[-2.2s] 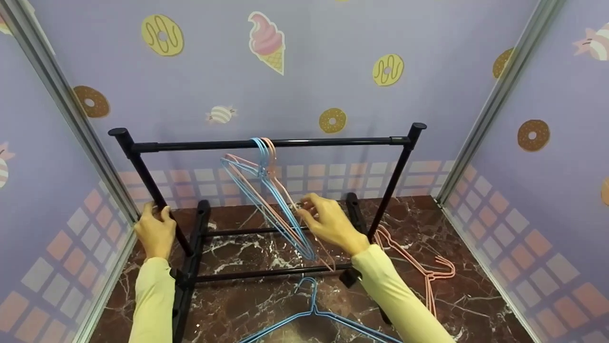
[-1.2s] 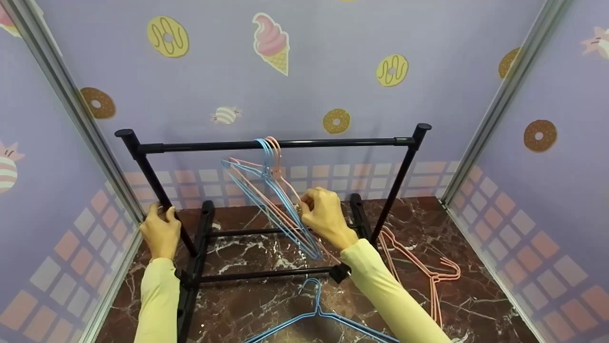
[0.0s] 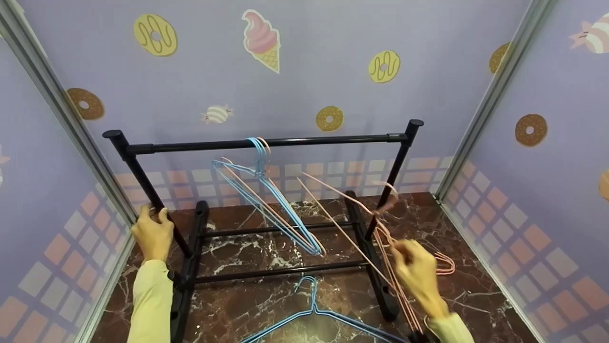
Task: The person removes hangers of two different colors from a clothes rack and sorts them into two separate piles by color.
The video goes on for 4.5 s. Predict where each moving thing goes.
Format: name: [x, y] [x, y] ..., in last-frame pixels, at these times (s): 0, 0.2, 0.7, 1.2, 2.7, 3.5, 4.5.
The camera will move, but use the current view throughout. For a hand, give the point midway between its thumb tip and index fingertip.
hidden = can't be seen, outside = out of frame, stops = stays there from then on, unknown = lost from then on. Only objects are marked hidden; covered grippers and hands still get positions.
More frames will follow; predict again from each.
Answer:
pink wire hanger: [361, 232] [382, 243] [404, 251] [426, 260] [412, 263] stops
right hand: [388, 244] [403, 259] [421, 271] [441, 276] [427, 274] [423, 280] [364, 225]

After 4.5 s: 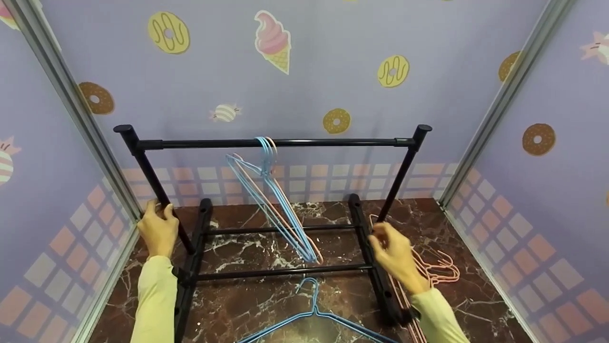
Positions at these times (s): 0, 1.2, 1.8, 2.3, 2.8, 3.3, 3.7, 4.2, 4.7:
pink wire hanger: [275, 199] [277, 201] [291, 186] [336, 207] [362, 241] [394, 259] [417, 262] [434, 266] [415, 266]
right hand: [368, 228] [288, 208] [306, 202] [347, 229] [376, 258] [405, 282] [425, 287] [433, 288] [420, 283]

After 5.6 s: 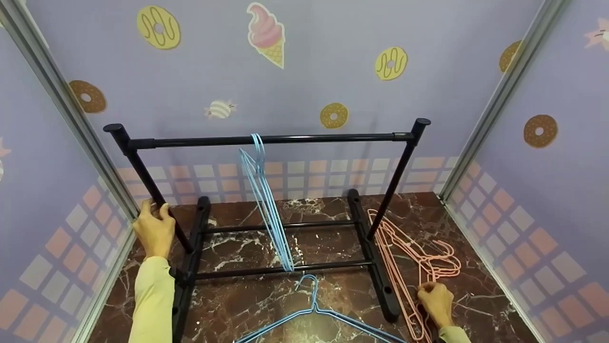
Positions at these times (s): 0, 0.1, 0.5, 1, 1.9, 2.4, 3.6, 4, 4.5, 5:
blue wire hanger: [266, 199] [266, 199] [266, 199] [266, 199] [266, 199] [266, 199] [315, 199] [329, 230] [336, 266] [314, 313]
right hand: [417, 285] [417, 286] [417, 280] [393, 257] [306, 208] [274, 199] [330, 215] [356, 237] [364, 264] [350, 303]

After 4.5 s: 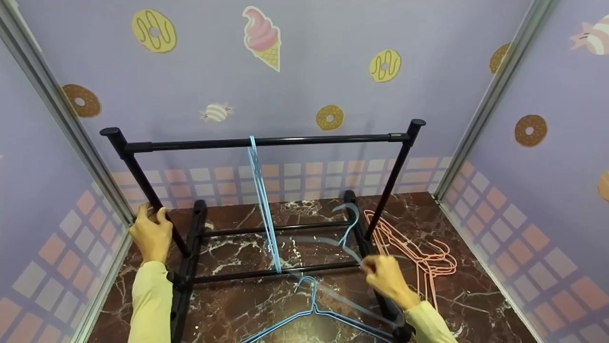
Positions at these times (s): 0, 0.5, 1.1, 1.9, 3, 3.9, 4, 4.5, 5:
blue wire hanger: [335, 267] [314, 314] [312, 323] stops
blue wire hanger: [265, 201] [265, 201] [265, 201] [265, 201] [265, 201] [271, 193] [276, 190] [304, 197] [317, 219]
right hand: [362, 264] [349, 304] [343, 316] [338, 306] [267, 203] [270, 204] [276, 204] [316, 212] [339, 231]

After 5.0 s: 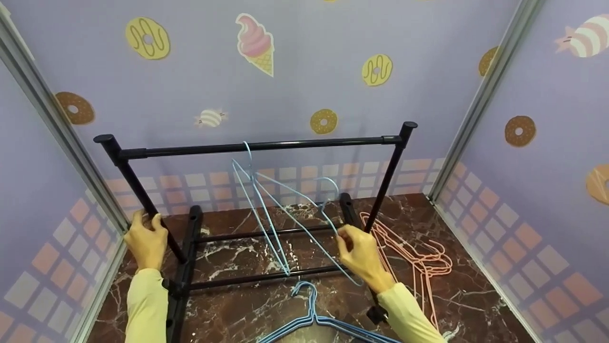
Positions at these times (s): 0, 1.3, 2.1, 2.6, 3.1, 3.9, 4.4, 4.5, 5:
blue wire hanger: [313, 222] [312, 312] [313, 326] stops
blue wire hanger: [259, 205] [259, 205] [259, 205] [259, 205] [259, 205] [259, 205] [257, 200] [259, 200] [263, 184]
right hand: [334, 233] [343, 295] [342, 319] [338, 317] [332, 276] [280, 209] [272, 213] [274, 212] [281, 208]

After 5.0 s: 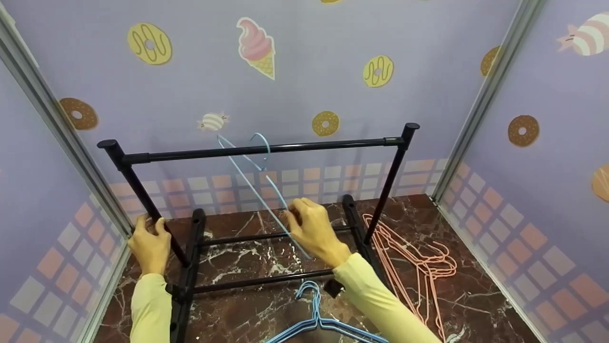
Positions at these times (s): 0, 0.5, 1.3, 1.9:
blue wire hanger: [265, 188] [288, 222] [316, 294] [314, 329]
right hand: [284, 211] [320, 233] [354, 284] [349, 320]

